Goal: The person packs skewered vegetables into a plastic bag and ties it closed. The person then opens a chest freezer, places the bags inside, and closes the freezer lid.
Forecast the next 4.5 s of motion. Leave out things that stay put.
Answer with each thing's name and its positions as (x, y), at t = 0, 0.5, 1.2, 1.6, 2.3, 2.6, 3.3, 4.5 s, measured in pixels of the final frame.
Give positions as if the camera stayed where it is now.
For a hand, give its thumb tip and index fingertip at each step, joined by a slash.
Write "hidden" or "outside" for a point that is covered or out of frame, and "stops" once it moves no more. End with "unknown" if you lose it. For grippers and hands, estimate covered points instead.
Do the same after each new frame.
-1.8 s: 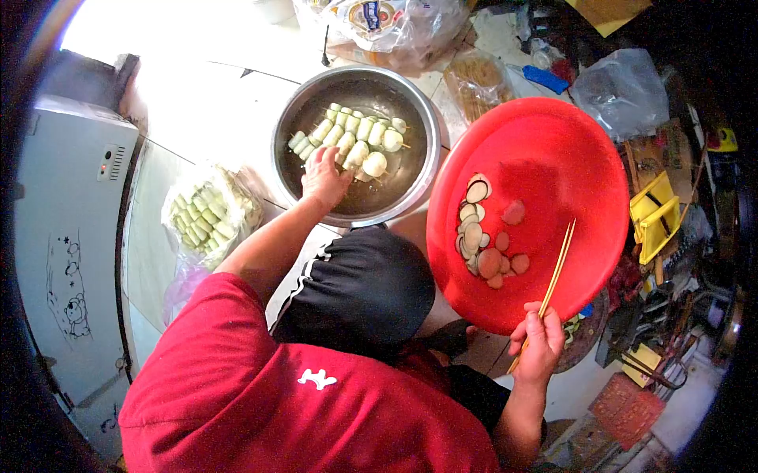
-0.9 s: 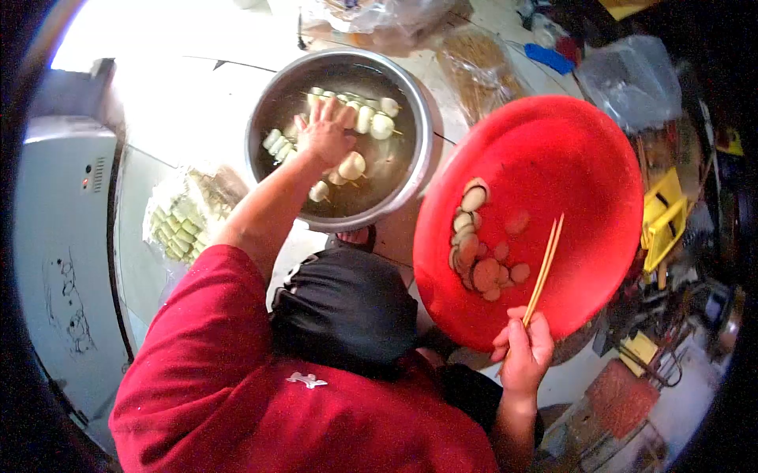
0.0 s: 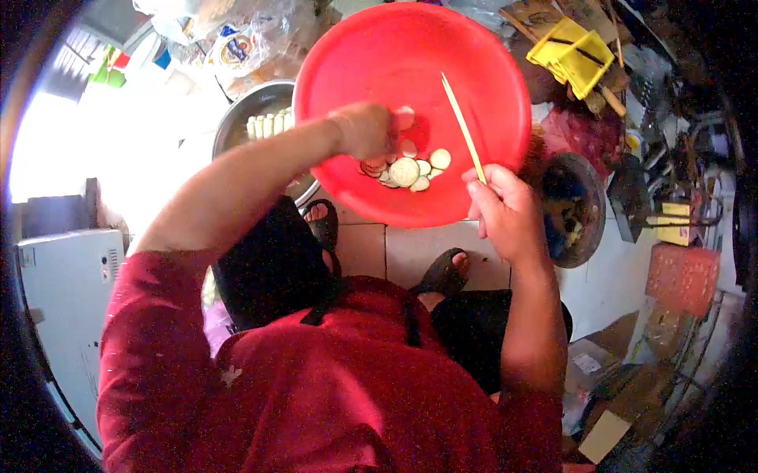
pair of bamboo skewers: (468, 140) (502, 160) (477, 175) (462, 170) (452, 167) (457, 171) (456, 170) (465, 170)
large round eggplant slice: (404, 171) (409, 149) (420, 104) (411, 96) (381, 96) (388, 104) (402, 120) (411, 114)
left hand: (383, 156)/(392, 137) (421, 177)/(418, 171) (412, 98)/(417, 95) (402, 86)/(408, 82) (377, 91)/(378, 89) (375, 155)/(373, 137) (400, 122)/(400, 120) (408, 114)/(408, 106)
right hand: (471, 182)/(466, 188) (504, 202)/(496, 198) (482, 205)/(468, 196) (466, 194)/(458, 184) (458, 185)/(448, 181) (462, 188)/(454, 185) (460, 190)/(454, 188) (468, 189)/(461, 189)

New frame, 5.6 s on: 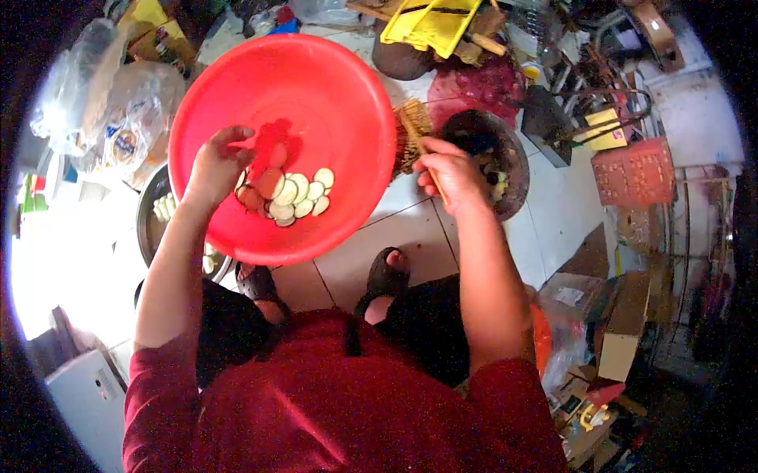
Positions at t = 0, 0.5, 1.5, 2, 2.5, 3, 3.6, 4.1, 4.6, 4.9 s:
red plastic basin: (282, 149) (282, 149) (292, 158) (360, 188) (369, 106) (547, 98) (544, 157) (546, 170) (541, 174) (531, 193)
pile of loose eggplant slices: (284, 194) (284, 194) (289, 214) (357, 219) (393, 138) (500, 137) (481, 160) (471, 171) stops
left hand: (251, 153)/(249, 135) (237, 152)/(238, 130) (183, 226)/(177, 176) (227, 322)/(203, 250) (217, 216)/(203, 150) (616, 179)/(609, 136) (240, 226)/(236, 216) (218, 259)/(215, 252) (211, 268)/(209, 259) (220, 277)/(219, 269)
right hand: (422, 157)/(420, 140) (448, 118)/(428, 129) (343, 181)/(345, 164) (271, 248)/(260, 218) (378, 202)/(375, 180) (481, 192)/(501, 175) (577, 214)/(576, 195) (578, 226)/(573, 206) (571, 225)/(562, 210) (561, 234)/(556, 221)

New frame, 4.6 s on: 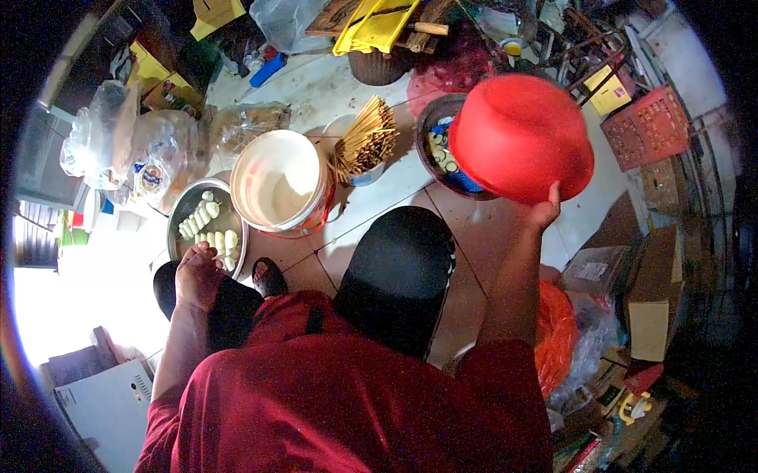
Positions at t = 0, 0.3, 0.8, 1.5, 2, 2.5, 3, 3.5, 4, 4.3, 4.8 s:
red plastic basin: (521, 138) (520, 163) (434, 83) (263, 129) (315, 45) (358, 5) (399, 58) (283, 24) (250, 110) (282, 73) (319, 46)
left hand: (206, 249)/(204, 244) (212, 256)/(211, 250) (220, 260)/(222, 245) (216, 255)/(222, 235) (194, 186)/(185, 154) (241, 87)/(224, 59) (268, 145)/(252, 106) (214, 113)/(216, 101) (208, 207)/(212, 193) (250, 225)/(256, 235) (259, 222)/(265, 226)
right hand: (552, 178)/(544, 167) (550, 194)/(547, 184) (455, 186)/(453, 173) (313, 251)/(303, 221) (377, 117)/(375, 105) (483, 98)/(482, 91) (412, 118)/(417, 108) (428, 131)/(426, 125) (319, 140)/(322, 145) (349, 129)/(351, 134) (397, 118)/(392, 111)

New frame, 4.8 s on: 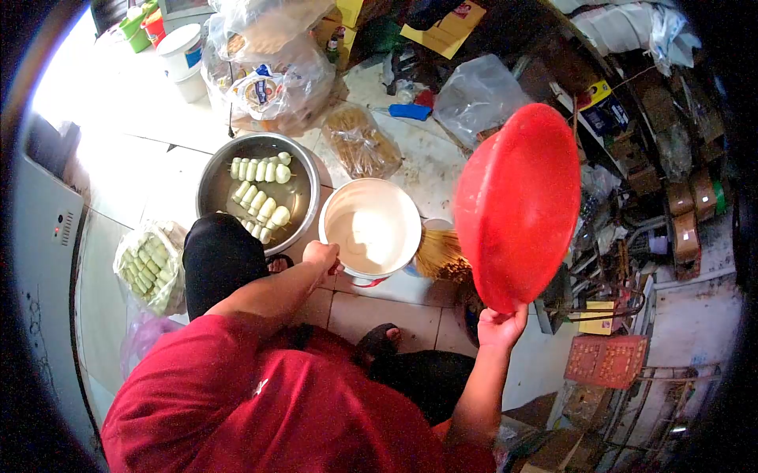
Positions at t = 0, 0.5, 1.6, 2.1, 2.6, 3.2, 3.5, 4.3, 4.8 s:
red plastic basin: (519, 206) (581, 230) (562, 231) (518, 193) (451, 113) (436, 103) stops
white plastic bucket with red handle: (370, 229) (413, 126) (435, 120) (436, 131) (412, 145) stops
left hand: (336, 247)/(339, 255) (388, 157)/(386, 163) (422, 131)/(420, 138) (423, 133)/(412, 141) (276, 183)/(275, 184) (169, 293)/(170, 291) (187, 328)/(186, 324) (131, 311)/(136, 313) (109, 296)/(109, 291)
right hand: (517, 299)/(515, 288) (545, 317)/(540, 300) (548, 329)/(533, 311) (523, 275)/(515, 262) (473, 163)/(469, 164) (450, 166)/(441, 171) (434, 273)/(428, 267) (383, 277)/(379, 259) (315, 244)/(313, 226)

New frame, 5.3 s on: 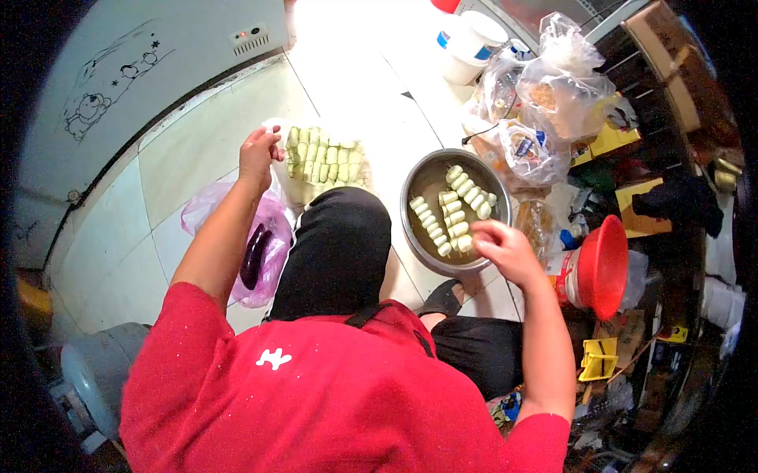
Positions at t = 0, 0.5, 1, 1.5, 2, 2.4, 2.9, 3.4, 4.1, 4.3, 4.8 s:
clear plastic bag of vegetable skewers: (322, 161) (324, 162) (339, 135) (369, 133) (381, 132) (386, 131) (383, 131) (377, 129) (370, 128) (368, 127) (358, 124)
bunch of skewered eggplant slices: (471, 192) (471, 192) (471, 192) (471, 192) (463, 189) (457, 192) (475, 206) (493, 195) (504, 157) (482, 96) (363, 150)
left hand: (275, 137)/(278, 128) (274, 130)/(277, 124) (281, 78)/(286, 72) (316, 88)/(324, 80) (332, 94)/(338, 86) (334, 93)/(339, 87) (330, 94)/(337, 89) (330, 96)/(337, 90) (330, 94)/(337, 90) (333, 92)/(338, 90) (327, 93)/(332, 88)
right hand: (477, 245)/(473, 232) (370, 198)/(375, 193) (405, 116)/(402, 114) (449, 119)/(445, 110) (471, 190)/(478, 178) (466, 199)/(471, 188) (474, 205)/(479, 200) (481, 197)/(488, 186) (488, 157)/(498, 142) (461, 104)/(471, 85) (386, 138)/(377, 133)

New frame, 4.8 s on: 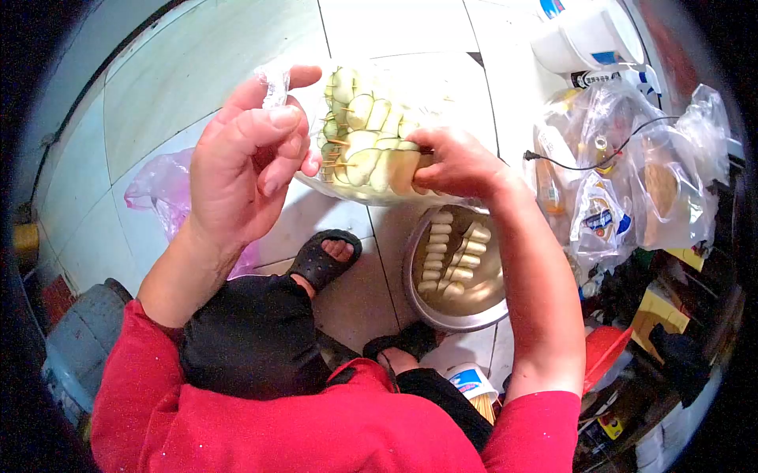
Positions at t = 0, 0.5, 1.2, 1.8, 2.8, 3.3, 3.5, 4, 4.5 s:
clear plastic bag of vegetable skewers: (373, 132) (380, 138) (412, 164) (424, 170) (430, 169) (426, 168) (424, 172) (399, 158) (384, 156)
bunch of skewered eggplant slices: (377, 160) (372, 163) (420, 198) (431, 200) (438, 198) (435, 201) (434, 205) (412, 199) (391, 195)
bunch of skewered eggplant slices: (467, 259) (467, 259) (467, 259) (472, 264) (462, 249) (477, 269) (502, 275) (509, 270) (542, 235)
bunch of skewered eggplant slices: (436, 252) (436, 252) (436, 252) (436, 252) (440, 252) (469, 271) (495, 277) (504, 272) (539, 237)
left hand: (278, 107)/(313, 73) (259, 103)/(296, 67) (255, 97)/(294, 66) (286, 98)/(314, 67) (309, 100)/(338, 79) (303, 99)/(335, 80) (303, 104)/(333, 80) (298, 106)/(324, 54) (293, 79)/(332, 41)
right hand: (420, 171)/(407, 150) (384, 179)/(388, 143) (497, 246)/(510, 239) (471, 260)/(473, 254) (454, 240)/(459, 239) (471, 262)/(478, 265) (492, 278)/(504, 279) (496, 279)/(510, 281) (523, 248)/(540, 231)

